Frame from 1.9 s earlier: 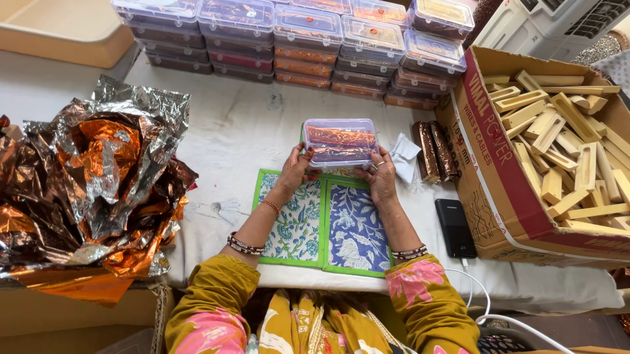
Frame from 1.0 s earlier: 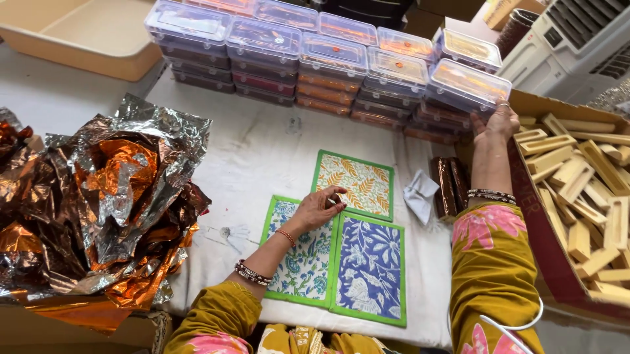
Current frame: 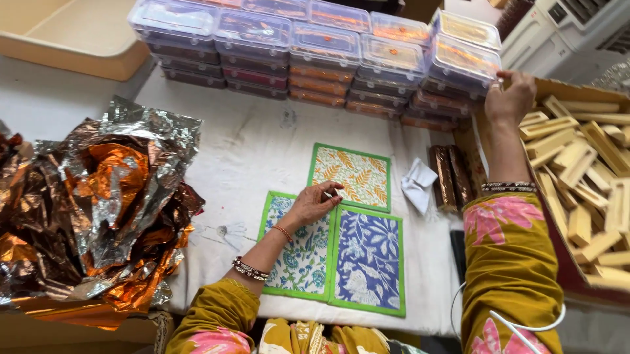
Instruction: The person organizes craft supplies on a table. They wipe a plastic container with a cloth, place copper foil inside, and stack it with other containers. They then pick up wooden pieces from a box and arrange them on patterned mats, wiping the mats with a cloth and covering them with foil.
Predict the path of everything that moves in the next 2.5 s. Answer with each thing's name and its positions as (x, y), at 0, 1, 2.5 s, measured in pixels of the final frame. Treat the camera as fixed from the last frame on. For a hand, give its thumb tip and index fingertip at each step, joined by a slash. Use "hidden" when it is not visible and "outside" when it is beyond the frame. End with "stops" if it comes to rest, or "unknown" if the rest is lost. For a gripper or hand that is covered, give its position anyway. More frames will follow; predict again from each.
clear plastic box filled with copper foil packets: (464, 63) (462, 78) (462, 78)
right hand: (498, 85)/(503, 76) (519, 185)/(515, 171) (469, 220)/(458, 216)

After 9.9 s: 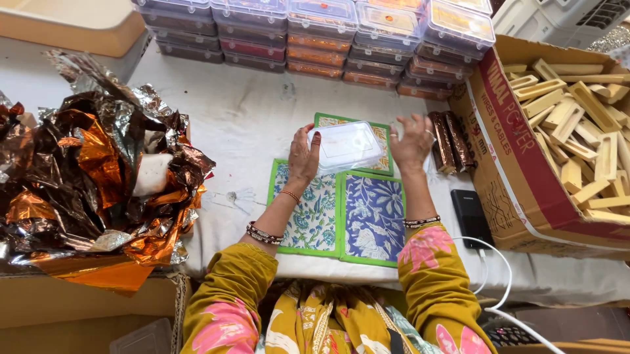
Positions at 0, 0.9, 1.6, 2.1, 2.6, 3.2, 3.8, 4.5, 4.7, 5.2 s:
empty clear plastic box with hinged lid: (345, 147) (354, 147) (348, 147) (355, 147) (353, 144) (346, 154) (350, 156) (347, 136) (353, 152) (304, 113)
small white wiping cloth: (399, 129) (320, 137) (377, 118) (339, 125) (388, 114) (362, 121) (363, 122) (375, 150) (361, 110) (339, 159)
left hand: (319, 134)/(313, 125) (326, 149)/(314, 126) (342, 151)/(317, 123) (340, 161)/(323, 127) (338, 149)/(317, 114) (329, 135)/(324, 127) (327, 137)/(325, 133) (325, 136)/(315, 137) (350, 161)/(341, 145) (302, 122)/(297, 121)
right hand: (391, 128)/(399, 119) (325, 165)/(320, 137) (371, 137)/(373, 120) (338, 148)/(330, 130) (383, 127)/(386, 112) (387, 124)/(365, 118) (401, 122)/(372, 114) (395, 124)/(376, 110) (394, 124)/(371, 111) (359, 134)/(332, 135)

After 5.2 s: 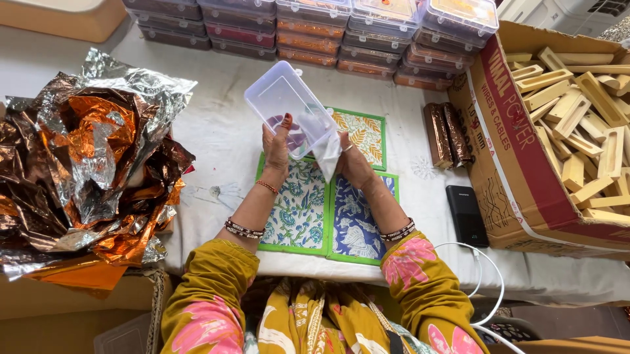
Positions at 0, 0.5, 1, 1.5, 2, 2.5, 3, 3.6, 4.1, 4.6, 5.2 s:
empty clear plastic box with hinged lid: (290, 108) (340, 137) (342, 139) (341, 141) (316, 126) (338, 151) (338, 131) (310, 113) (341, 139) (331, 124) (338, 133)
small white wiping cloth: (328, 155) (370, 107) (303, 124) (371, 100) (355, 145) (359, 112) (366, 148) (339, 159) (366, 109) (390, 98) (357, 102)
left hand: (288, 117)/(284, 116) (320, 138)/(304, 115) (314, 145)/(312, 133) (329, 151)/(317, 128) (292, 119)/(276, 108) (319, 135)/(314, 119) (317, 135)/(302, 125) (316, 135)/(281, 106) (326, 141)/(307, 114) (310, 128)/(304, 117) (329, 145)/(321, 133)
right hand: (346, 130)/(320, 130) (375, 122)/(372, 114) (301, 169)/(300, 134) (371, 121)/(376, 101) (356, 126)/(350, 113) (387, 118)/(362, 109) (379, 119)/(366, 109) (336, 135)/(330, 121) (383, 121)/(371, 116) (366, 125)/(383, 106) (344, 131)/(357, 103)

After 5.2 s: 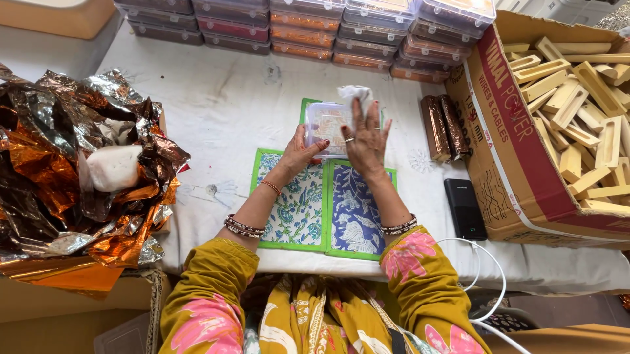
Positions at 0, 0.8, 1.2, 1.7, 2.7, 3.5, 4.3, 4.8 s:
empty clear plastic box with hinged lid: (337, 129) (331, 129) (341, 148) (312, 120) (333, 130) (331, 118) (330, 124) (330, 117)
small white wiping cloth: (355, 96) (362, 95) (357, 112) (357, 143) (367, 146) (360, 147) (367, 107) (336, 98)
left hand: (328, 141)/(319, 129) (308, 123)/(291, 98) (323, 137)/(315, 113) (290, 118)/(273, 102) (311, 129)/(302, 122) (320, 133)/(305, 110) (314, 128)/(298, 110) (315, 131)/(303, 116)
right hand: (342, 126)/(355, 98) (377, 115)/(363, 108) (392, 113)/(363, 112) (365, 120)/(349, 108) (376, 115)/(362, 105) (367, 118)/(343, 115) (365, 120)/(363, 110) (325, 144)/(335, 112)

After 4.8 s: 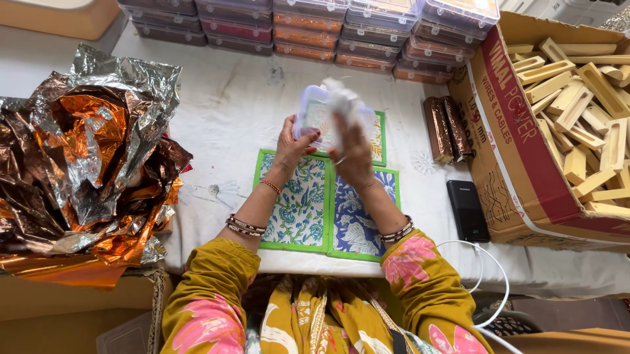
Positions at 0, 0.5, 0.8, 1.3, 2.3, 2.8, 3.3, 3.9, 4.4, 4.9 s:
empty clear plastic box with hinged lid: (333, 118) (333, 123) (326, 114) (320, 141) (331, 115) (339, 128) (331, 126) (330, 133) (318, 146) (324, 145)
small white wiping cloth: (342, 99) (373, 92) (409, 97) (396, 121) (396, 121) (396, 121) (396, 121) (398, 107) (396, 123) (396, 123)
left hand: (318, 132)/(305, 117) (324, 137)/(312, 123) (294, 115)/(292, 112) (281, 111)/(280, 109) (316, 134)/(301, 107) (327, 146)/(301, 104) (291, 114)/(294, 114) (292, 115)/(291, 116) (278, 129)/(274, 114) (275, 126)/(281, 116)
right hand: (327, 145)/(338, 113) (354, 122)/(370, 98) (388, 118)/(406, 99) (359, 124)/(350, 121) (366, 122)/(361, 125) (379, 119)/(379, 119) (379, 122)/(383, 118) (397, 129)/(396, 120) (440, 130)/(445, 122) (426, 136)/(433, 127)

